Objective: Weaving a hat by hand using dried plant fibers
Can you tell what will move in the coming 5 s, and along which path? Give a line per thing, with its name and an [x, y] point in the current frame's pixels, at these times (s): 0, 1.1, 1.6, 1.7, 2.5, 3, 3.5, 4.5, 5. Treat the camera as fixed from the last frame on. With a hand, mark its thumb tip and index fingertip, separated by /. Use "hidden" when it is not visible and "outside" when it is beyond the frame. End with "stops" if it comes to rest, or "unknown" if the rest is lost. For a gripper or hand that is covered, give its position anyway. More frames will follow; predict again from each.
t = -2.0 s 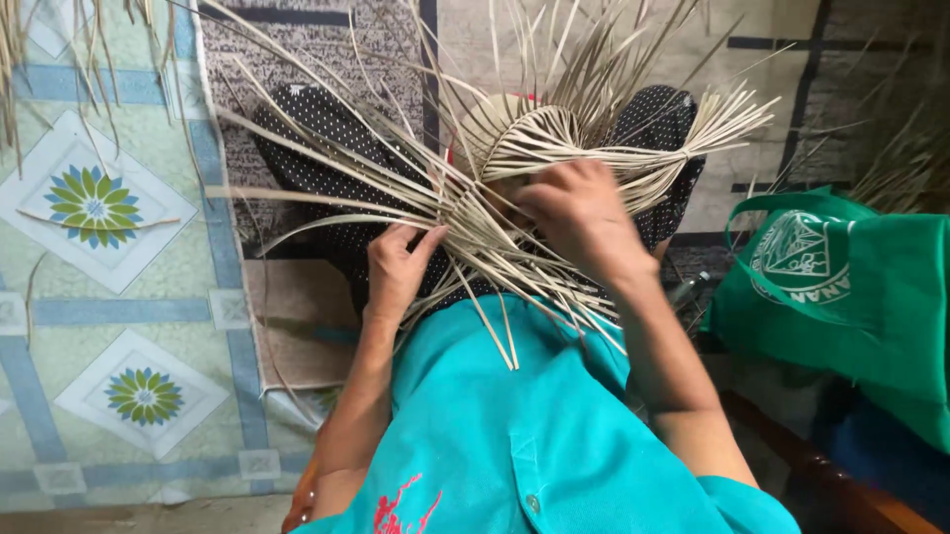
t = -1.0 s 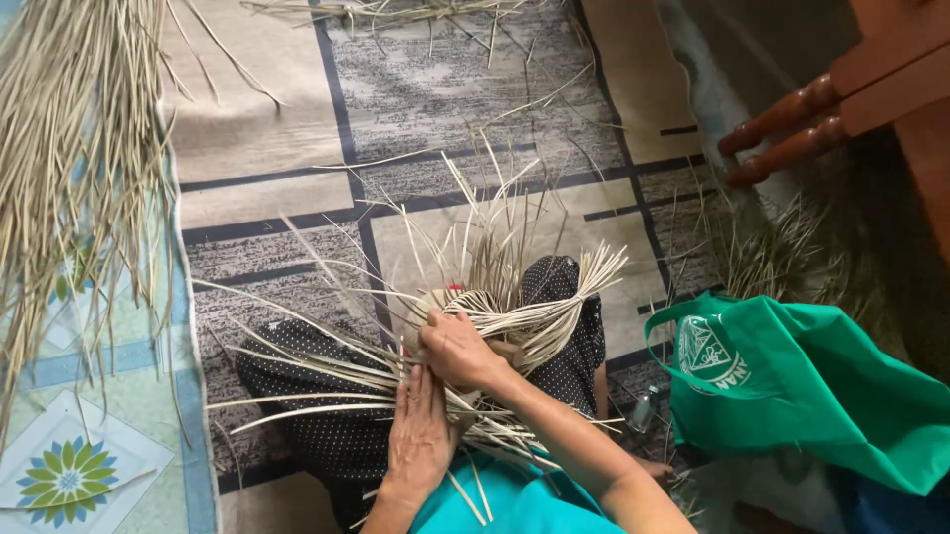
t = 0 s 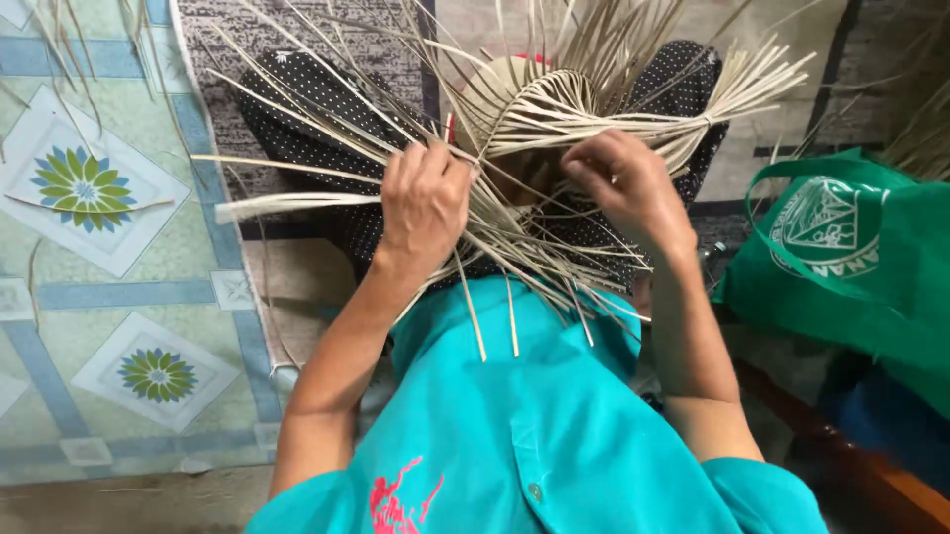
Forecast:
partly woven straw hat with red trim: [512, 141] [507, 147] [498, 128] [496, 142] [500, 143] [513, 152] [520, 145] [486, 167] [488, 144]
left hand: [469, 170]/[458, 178] [441, 206]/[443, 209] [436, 209]/[439, 212] [435, 208]/[437, 211] [442, 217]/[444, 209] [450, 244]/[452, 225] [450, 231]/[450, 221] [428, 231]/[440, 227] [447, 211]/[445, 212]
right hand: [565, 174]/[565, 157] [534, 171]/[537, 164] [495, 153]/[497, 130] [519, 168]/[522, 154] [470, 146]/[439, 71] [467, 221]/[457, 206] [453, 220]/[448, 219] [433, 239]/[434, 234] [435, 195]/[440, 195]

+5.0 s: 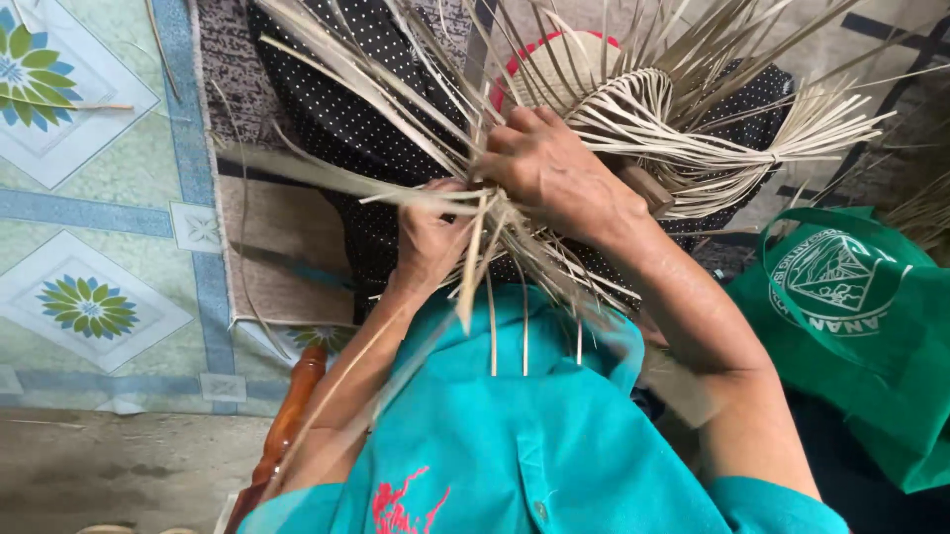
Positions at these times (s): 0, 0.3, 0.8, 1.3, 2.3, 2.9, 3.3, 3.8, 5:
partly woven straw hat with red trim: [552, 131] [560, 127] [560, 127] [553, 97] [528, 141] [548, 141] [554, 142] [557, 134] [560, 144]
left hand: [490, 197]/[485, 197] [475, 188]/[481, 193] [482, 184]/[479, 184] [454, 168]/[461, 158] [474, 200]/[472, 183] [492, 184]/[488, 189] [492, 188]/[488, 181] [494, 182]/[492, 177] [498, 184]/[497, 176]
right hand: [481, 178]/[487, 179] [487, 203]/[488, 200] [495, 165]/[495, 165] [471, 164]/[460, 168] [479, 166]/[470, 162] [490, 149]/[486, 151] [500, 173]/[504, 167] [509, 168]/[509, 171] [490, 150]/[489, 154]

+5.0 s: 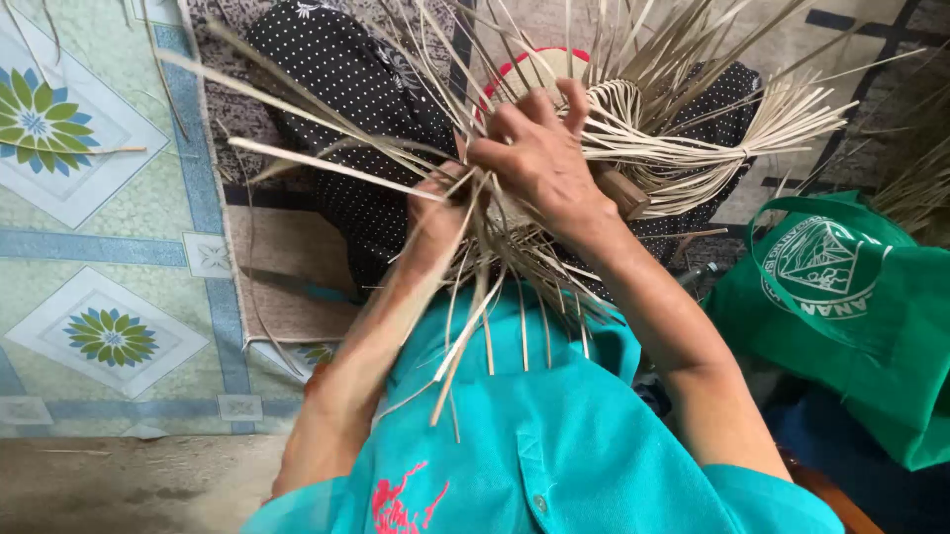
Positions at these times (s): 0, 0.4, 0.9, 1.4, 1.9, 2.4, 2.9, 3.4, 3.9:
left hand: [482, 189]/[480, 181] [488, 175]/[487, 177] [496, 185]/[492, 173] [504, 182]/[503, 170] [500, 181]/[498, 171] [505, 179]/[506, 160] [516, 170]/[511, 159] [508, 161]/[499, 164] [518, 149]/[509, 151]
right hand: [467, 157]/[467, 160] [501, 165]/[502, 176] [497, 159]/[494, 155] [492, 153]/[497, 160] [512, 180]/[510, 177] [525, 158]/[512, 156] [516, 123]/[504, 113] [511, 138]/[528, 136] [547, 188]/[543, 184]

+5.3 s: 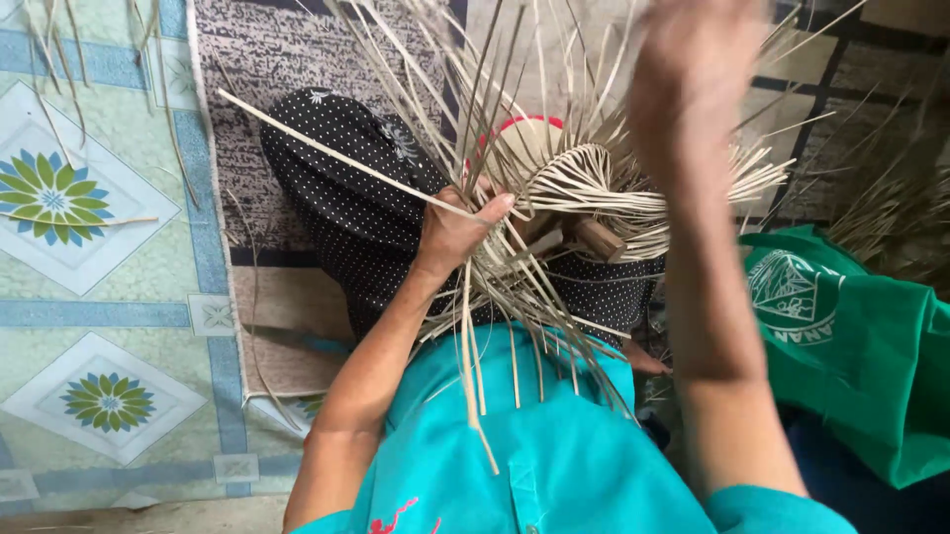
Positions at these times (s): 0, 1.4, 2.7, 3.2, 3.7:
left hand: [514, 203]/[496, 195] [454, 248]/[462, 252] [491, 301]/[480, 280] [526, 283]/[508, 217] [532, 269]/[549, 248]
right hand: [670, 14]/[649, 23] [468, 258]/[477, 267] [505, 202]/[508, 194] [499, 195]/[510, 184] [382, 427]/[384, 424]

